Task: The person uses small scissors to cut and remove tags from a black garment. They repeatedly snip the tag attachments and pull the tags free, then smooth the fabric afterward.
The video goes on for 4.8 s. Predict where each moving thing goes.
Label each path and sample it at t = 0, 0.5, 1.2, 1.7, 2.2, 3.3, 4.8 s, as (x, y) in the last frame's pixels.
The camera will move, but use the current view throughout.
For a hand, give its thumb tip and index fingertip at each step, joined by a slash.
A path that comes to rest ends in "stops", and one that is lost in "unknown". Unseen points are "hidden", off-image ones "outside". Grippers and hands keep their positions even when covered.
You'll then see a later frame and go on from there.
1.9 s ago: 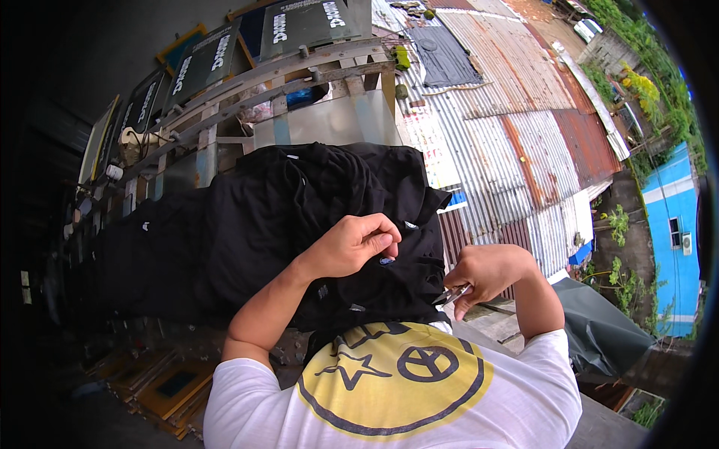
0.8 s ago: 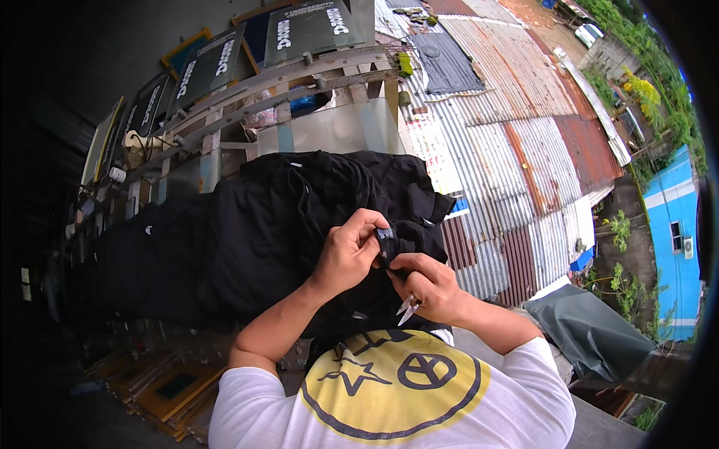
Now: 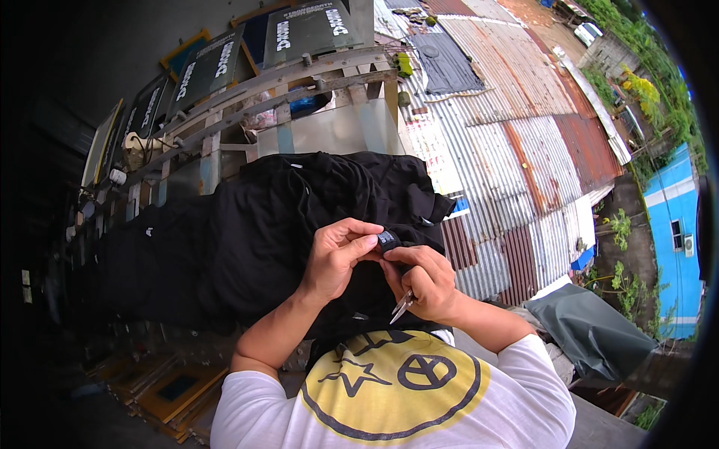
small metal thread snips: (403, 305) (421, 340) (442, 255) (424, 247) (431, 238) (400, 251) (437, 225)
left hand: (369, 238)/(379, 229) (355, 235)/(360, 226) (377, 264)/(377, 225) (372, 253)/(375, 235) (374, 261)/(389, 237) (380, 267)/(396, 235) (371, 253)/(377, 237)
right hand: (385, 263)/(409, 275) (419, 331)/(419, 321) (409, 254)/(435, 256) (394, 245)/(421, 258) (404, 238)/(428, 247) (398, 260)/(425, 262) (427, 232)/(440, 229)

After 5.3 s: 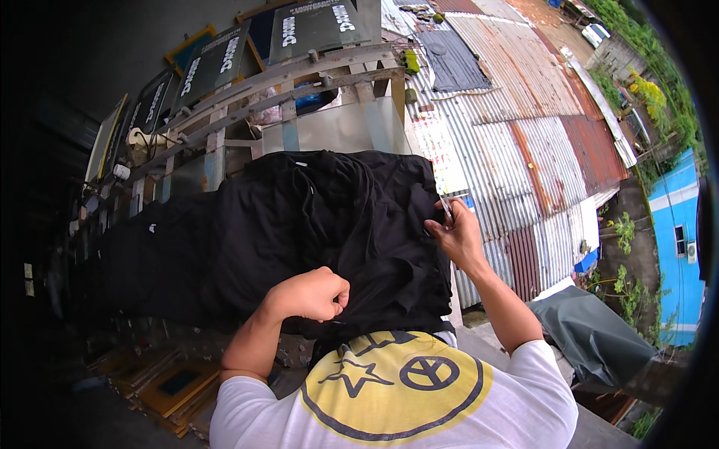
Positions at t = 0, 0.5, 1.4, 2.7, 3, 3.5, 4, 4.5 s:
small metal thread snips: (447, 212) (470, 161) (453, 197) (429, 240) (428, 236) (427, 227) (426, 228) (468, 187)
black garment with tags: (376, 238) (384, 248) (387, 233) (395, 236) (393, 239) (394, 243) (394, 244) (402, 236)
left hand: (339, 310)/(338, 307) (410, 194)/(411, 174) (379, 223)/(376, 218) (397, 231)/(395, 232) (399, 230)/(399, 226) (412, 234)/(410, 230) (410, 234)/(409, 231) (413, 239)/(409, 239)
right hand: (428, 219)/(442, 218) (432, 211)/(468, 194) (419, 220)/(450, 224) (429, 252)/(441, 271) (420, 245)/(442, 246) (424, 236)/(449, 242) (422, 236)/(449, 245) (432, 209)/(460, 213)

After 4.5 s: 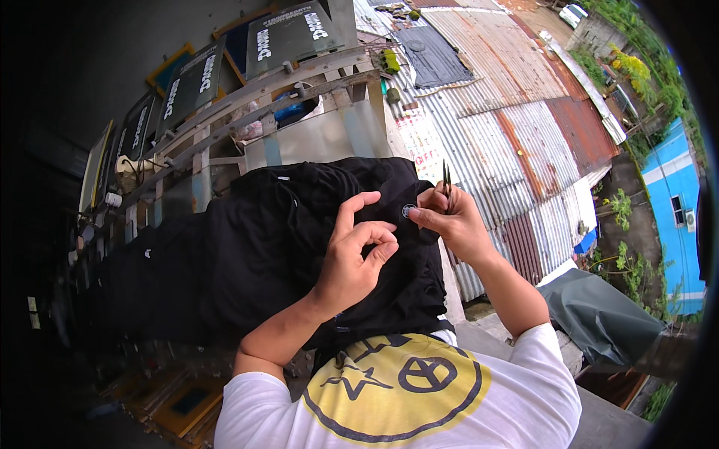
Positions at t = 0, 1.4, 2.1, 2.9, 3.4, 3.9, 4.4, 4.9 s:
small metal thread snips: (447, 185) (423, 216) (410, 229) (410, 239) (421, 226) (410, 233) (433, 212) (447, 225)
black garment with tags: (384, 241) (381, 245) (380, 246) (379, 256) (379, 247) stops
left hand: (395, 244)/(391, 243) (399, 232)/(396, 225) (399, 236)/(394, 228) (399, 244)/(396, 238) (399, 238)/(395, 232) (399, 238)/(396, 232) (396, 239)/(393, 232) (390, 241)/(389, 225)
right hand: (412, 211)/(441, 212) (424, 221)/(437, 235) (409, 240)/(430, 242) (410, 247)/(433, 251) (419, 232)/(439, 241) (411, 241)/(433, 245) (424, 220)/(442, 232) (407, 250)/(434, 236)

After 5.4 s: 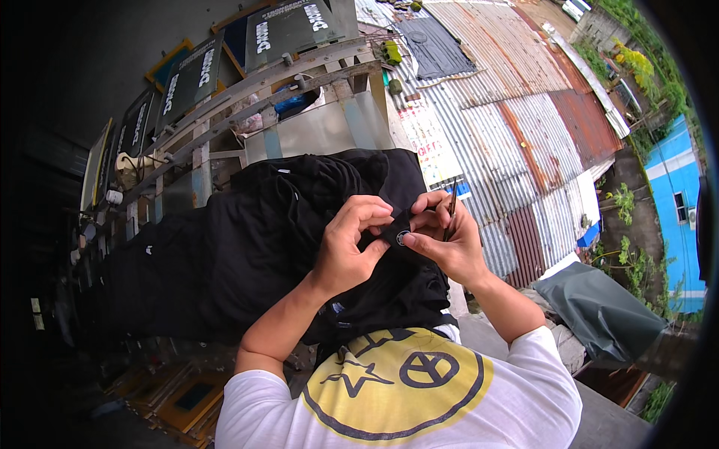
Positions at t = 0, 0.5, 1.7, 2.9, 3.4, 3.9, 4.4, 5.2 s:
small metal thread snips: (452, 208) (450, 217) (427, 229) (414, 233) (444, 222) (457, 177) (457, 184) (427, 183)
left hand: (386, 241)/(388, 214) (395, 235)/(394, 228) (393, 217)/(388, 220) (406, 215)/(402, 219) (401, 212)/(399, 214) (431, 304)/(443, 295) (411, 247)/(400, 233) (384, 233)/(391, 215)
right hand: (409, 240)/(437, 223) (405, 242)/(439, 229) (426, 238)/(454, 240) (413, 243)/(443, 240) (411, 249)/(440, 231) (425, 208)/(455, 204) (421, 210)/(451, 213) (408, 197)/(427, 196)

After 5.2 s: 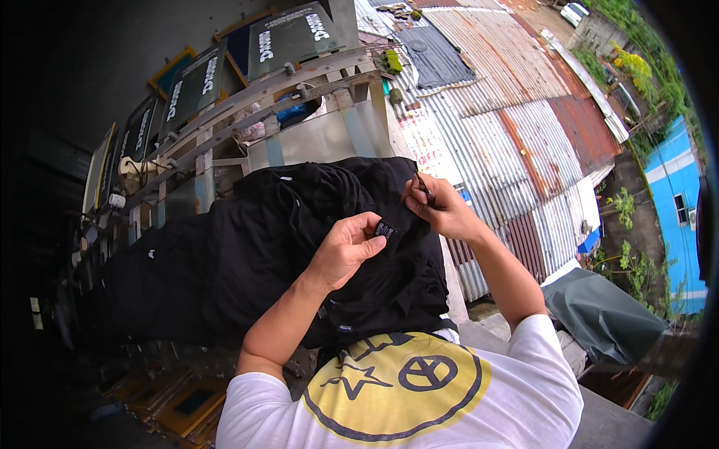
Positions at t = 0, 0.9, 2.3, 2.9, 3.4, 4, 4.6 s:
small metal thread snips: (425, 190) (432, 227) (409, 181) (411, 202) (400, 216) (401, 223) (416, 206)
left hand: (383, 238)/(390, 221) (376, 240)/(387, 219) (380, 219)/(381, 218) (375, 203)/(378, 207) (385, 207)/(387, 209) (391, 210)/(392, 212) (398, 221)/(395, 219)
right hand: (406, 203)/(425, 203) (417, 231)/(424, 222) (393, 205)/(418, 199) (407, 216)/(435, 215) (404, 229)/(435, 218) (406, 235)/(436, 221) (390, 224)/(397, 203)

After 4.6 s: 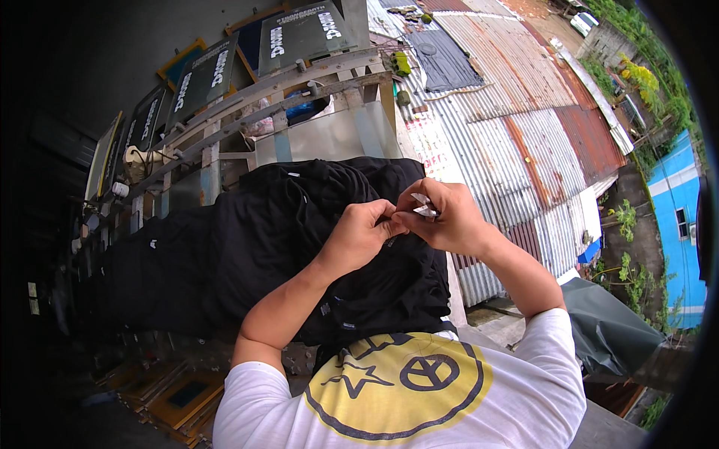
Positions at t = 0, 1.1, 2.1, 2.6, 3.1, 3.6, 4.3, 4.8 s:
small metal thread snips: (425, 208) (443, 222) (436, 257) (432, 238) (441, 315) (456, 200) (436, 219) (405, 197)
black garment with tags: (382, 249) (382, 249) (377, 248) (375, 248) (373, 244) (377, 245) (372, 241) (363, 244)
left hand: (406, 221)/(402, 220) (393, 231)/(387, 193) (378, 226)/(373, 202) (374, 223)/(373, 211) (363, 214)/(364, 202) (345, 255)/(371, 217) (347, 263)/(330, 245) (321, 252)/(320, 249)
right hand: (398, 224)/(406, 203) (407, 231)/(419, 218) (403, 242)/(431, 242) (402, 234)/(421, 233) (431, 325)/(440, 310) (425, 208)/(452, 225) (417, 211)/(435, 229) (405, 203)/(404, 208)

